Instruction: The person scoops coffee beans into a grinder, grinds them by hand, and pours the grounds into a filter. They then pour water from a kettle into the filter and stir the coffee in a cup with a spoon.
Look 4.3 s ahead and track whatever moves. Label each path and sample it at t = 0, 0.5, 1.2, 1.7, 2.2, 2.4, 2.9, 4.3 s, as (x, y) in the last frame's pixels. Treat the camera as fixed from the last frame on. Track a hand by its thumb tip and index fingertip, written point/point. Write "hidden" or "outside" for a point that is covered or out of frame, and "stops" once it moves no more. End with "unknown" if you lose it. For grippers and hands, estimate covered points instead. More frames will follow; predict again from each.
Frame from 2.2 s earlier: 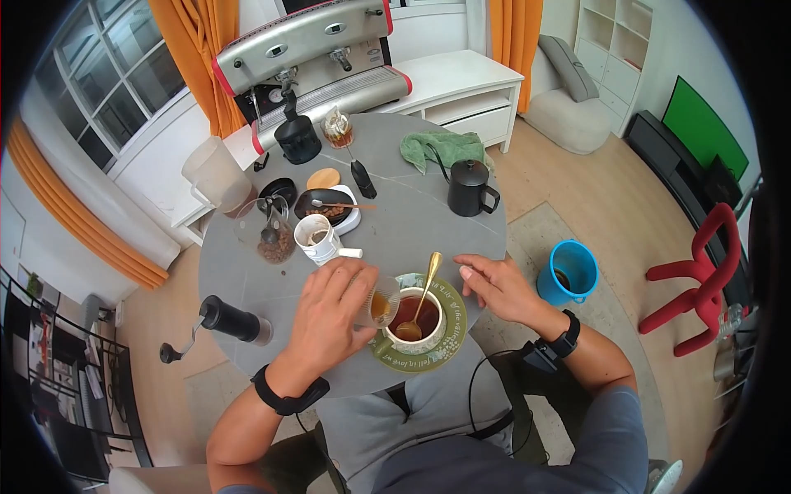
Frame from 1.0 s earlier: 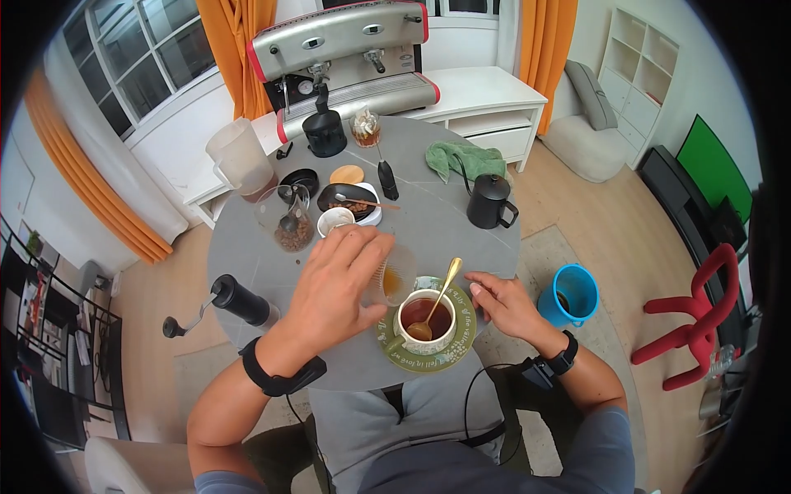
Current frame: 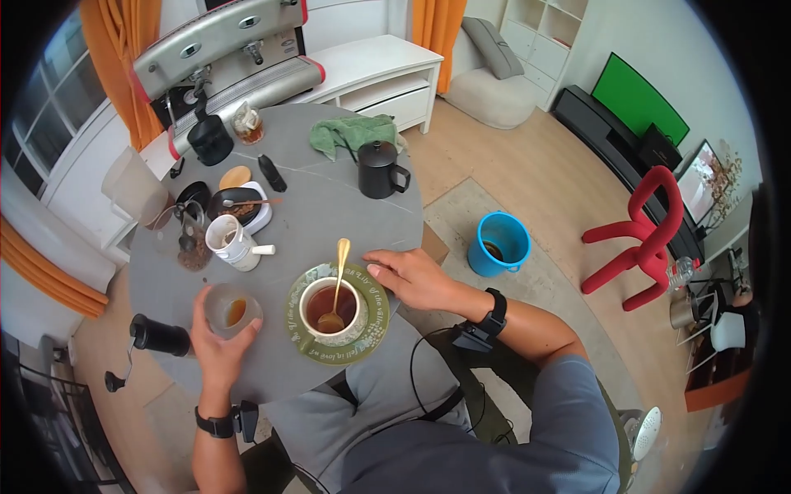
clear drinking glass: (232, 310) (225, 300) (217, 284) (224, 288) stops
white coffee filter dripper: (227, 236) (227, 236) (227, 236) (229, 231) (209, 221) (199, 249) (194, 270) (196, 268)
left hand: (255, 322)/(218, 287) (245, 308)/(210, 282) (237, 292)/(188, 267) (227, 260)/(227, 203) (207, 257)/(202, 200) (198, 281)/(192, 226) (219, 292)/(185, 234) (316, 342)/(300, 339)
right hand: (374, 268)/(365, 256) (371, 270)/(367, 262) (377, 253)/(371, 243) (381, 249)/(374, 240) (384, 245)/(377, 234) (384, 245)/(377, 233) (369, 248)/(365, 231) (345, 268)/(353, 268)

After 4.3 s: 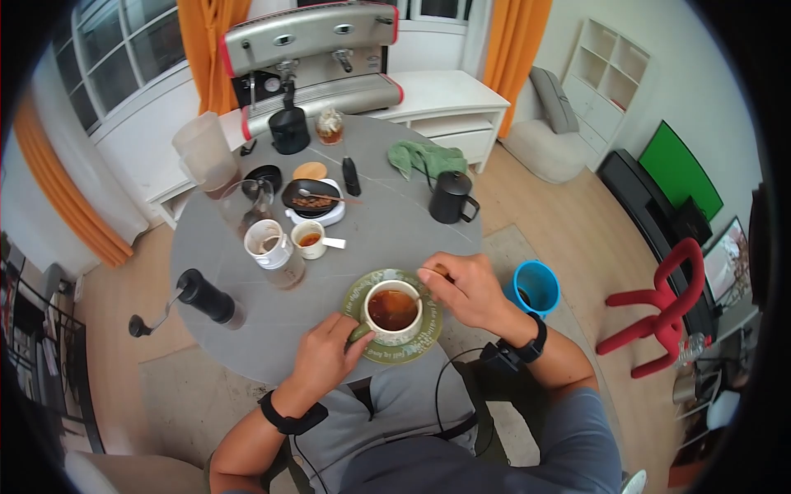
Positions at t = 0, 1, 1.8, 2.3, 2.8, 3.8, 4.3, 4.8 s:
patterned cup with green handle: (393, 311) (393, 311) (393, 311) (393, 311) (389, 308) (385, 266) (394, 303) (393, 311)
gold spoon: (420, 294) (420, 304) (422, 297) (416, 301) (412, 302) (420, 285) (418, 313) (415, 309)
left hand: (371, 337)/(357, 332) (371, 336)/(357, 333) (366, 335)/(355, 330) (369, 335)/(360, 323) (359, 327)/(353, 318) (332, 291)/(325, 272) (359, 320)/(353, 303) (364, 325)/(359, 311)
right hand: (424, 273)/(427, 275) (429, 284)/(427, 290) (433, 274)/(428, 279) (454, 258)/(433, 266) (467, 249)/(433, 273) (455, 251)/(431, 275) stops

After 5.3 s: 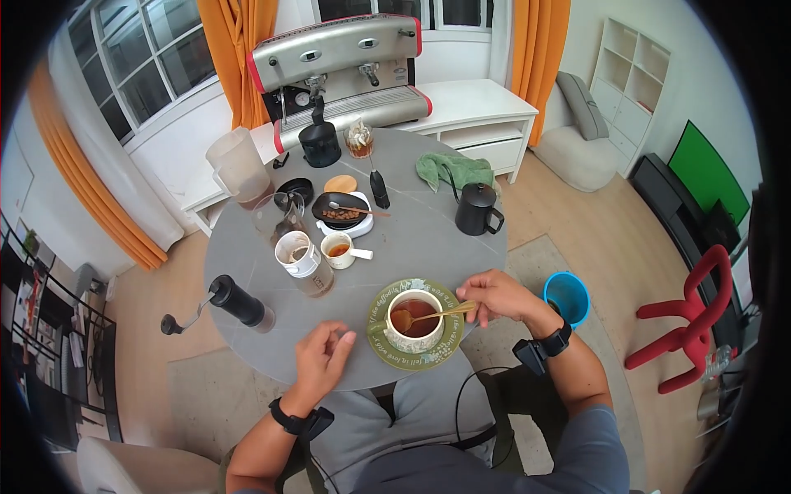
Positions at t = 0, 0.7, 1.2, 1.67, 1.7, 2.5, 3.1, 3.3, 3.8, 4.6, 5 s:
patterned cup with green handle: (414, 320) (425, 287) (429, 248) stops
green saucer with lettering: (415, 325) (421, 294) (427, 256) stops
gold spoon: (435, 315) (446, 281) (446, 244) (451, 237) stops
left hand: (353, 336)/(346, 332) (342, 345)/(337, 350) (343, 345)/(336, 350) (343, 345)/(337, 350) (343, 345)/(337, 350) (313, 350)/(313, 357) stops
right hand: (460, 288)/(460, 302) (464, 283)/(458, 286) (467, 251)/(464, 256) (471, 239)/(471, 250) (473, 239)/(474, 250) (451, 299)/(457, 310) stops

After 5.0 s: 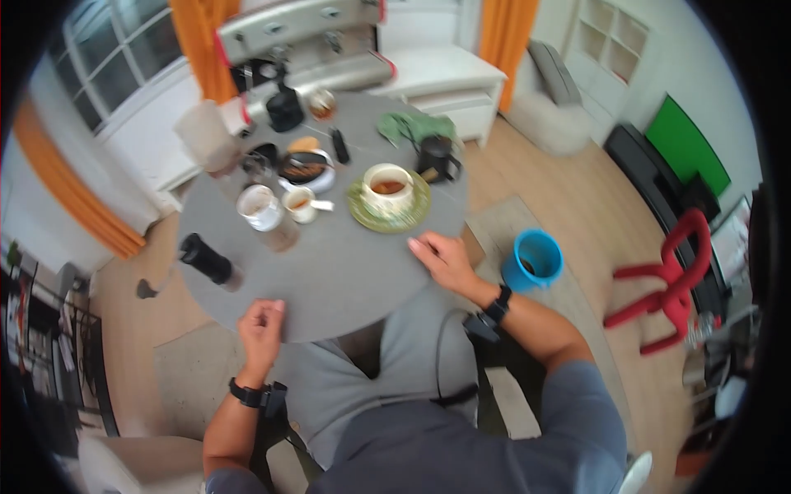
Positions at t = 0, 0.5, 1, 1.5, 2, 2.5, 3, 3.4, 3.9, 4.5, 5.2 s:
left hand: (278, 302)/(279, 311) (275, 302)/(275, 311) (275, 304)/(275, 312) (266, 315)/(264, 323) (265, 320)/(263, 326) (273, 325)/(271, 329) (275, 328)/(271, 330) (276, 327)/(272, 328) (277, 327)/(272, 328) (275, 327)/(270, 331) (278, 320)/(272, 322)
right hand: (411, 244)/(418, 249) (409, 244)/(418, 252) (411, 246)/(419, 253) (419, 253)/(423, 260) (420, 256)/(422, 261) (420, 265)/(423, 266) (418, 273)/(422, 272) (423, 267)/(419, 266) (425, 263)/(419, 261) (428, 255)/(421, 259) (410, 259)/(412, 260)

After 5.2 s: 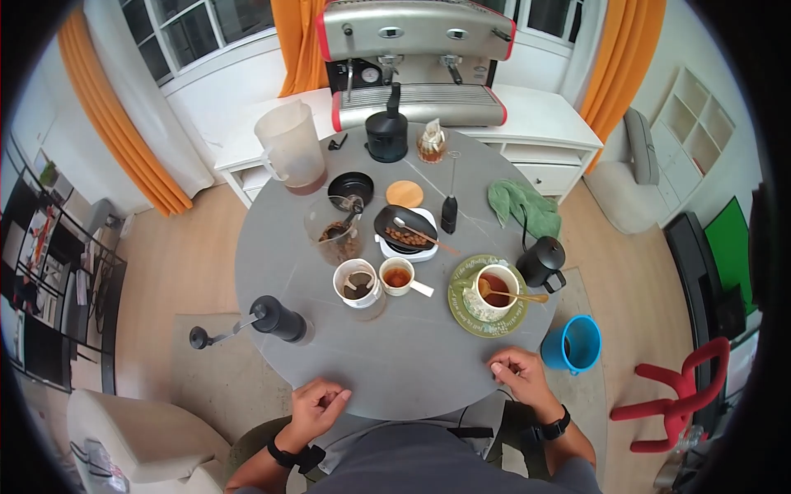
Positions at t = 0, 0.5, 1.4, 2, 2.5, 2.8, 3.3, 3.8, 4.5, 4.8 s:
black hand grinder body: (284, 322) (284, 324) (345, 347) (371, 365) stops
grinder lid with crank handle: (232, 330) (233, 328) (296, 339) (309, 367) (309, 367) (309, 367) (309, 367) (313, 363) (298, 355) (289, 351)
long thin metal spoon: (424, 236) (424, 236) (424, 236) (424, 236) (424, 236) (423, 234) (431, 229) (437, 230) (441, 218) (442, 297)
left hand: (347, 393)/(340, 395) (298, 346)/(264, 329) (360, 360)/(344, 339) (361, 388)/(344, 359) (385, 373)/(376, 334) (396, 382)/(379, 334) (391, 378)/(370, 333) (389, 371)/(366, 331) (366, 359)/(345, 322) (350, 348)/(331, 316)
right hand: (491, 368)/(491, 366) (451, 366)/(452, 358) (398, 367)/(400, 353) (390, 364)/(393, 346) (461, 266)/(469, 253) (449, 255)/(456, 236) (455, 241)/(456, 237) (468, 229)/(465, 227) (474, 225)/(469, 223) (478, 296)/(469, 289)

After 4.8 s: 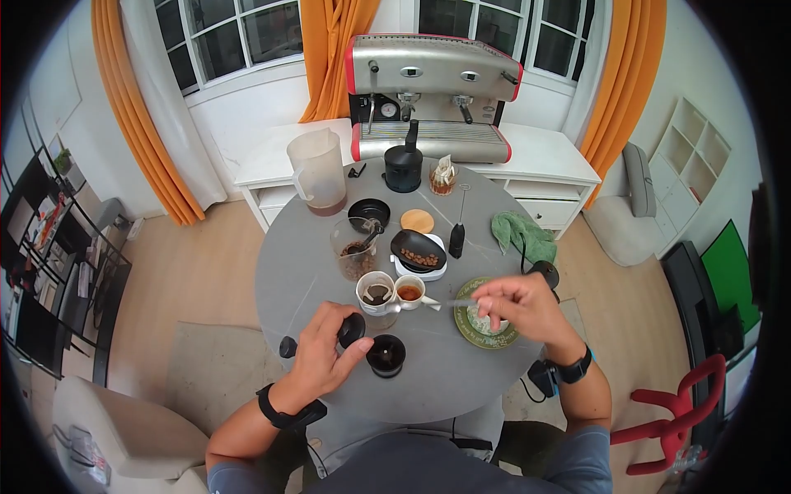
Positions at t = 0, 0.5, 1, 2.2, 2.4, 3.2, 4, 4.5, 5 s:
black hand grinder body: (386, 356) (386, 356) (386, 356) (386, 356) (409, 371) hidden hidden hidden hidden
grinder lid with crank handle: (321, 338) (324, 342) (338, 345) (342, 352) (346, 356) (336, 357) (337, 365) (351, 361) (358, 363)
long thin metal spoon: (452, 303) (425, 340) (449, 245) (433, 258) stops
left hand: (374, 341)/(357, 314) (378, 346)/(363, 317) (403, 364)/(383, 326) (405, 370)/(397, 338) (414, 361)/(400, 332) (441, 377)/(428, 359) (445, 373)/(426, 358) (443, 416)/(438, 395) (444, 421)/(436, 402)
right hand: (483, 300)/(475, 296) (480, 335)/(470, 329) (472, 248)/(467, 245) (428, 354)/(427, 324) (391, 389)/(399, 339) (392, 389)/(393, 359) (394, 391)/(392, 363) (406, 425)/(394, 400) (413, 432)/(399, 412)

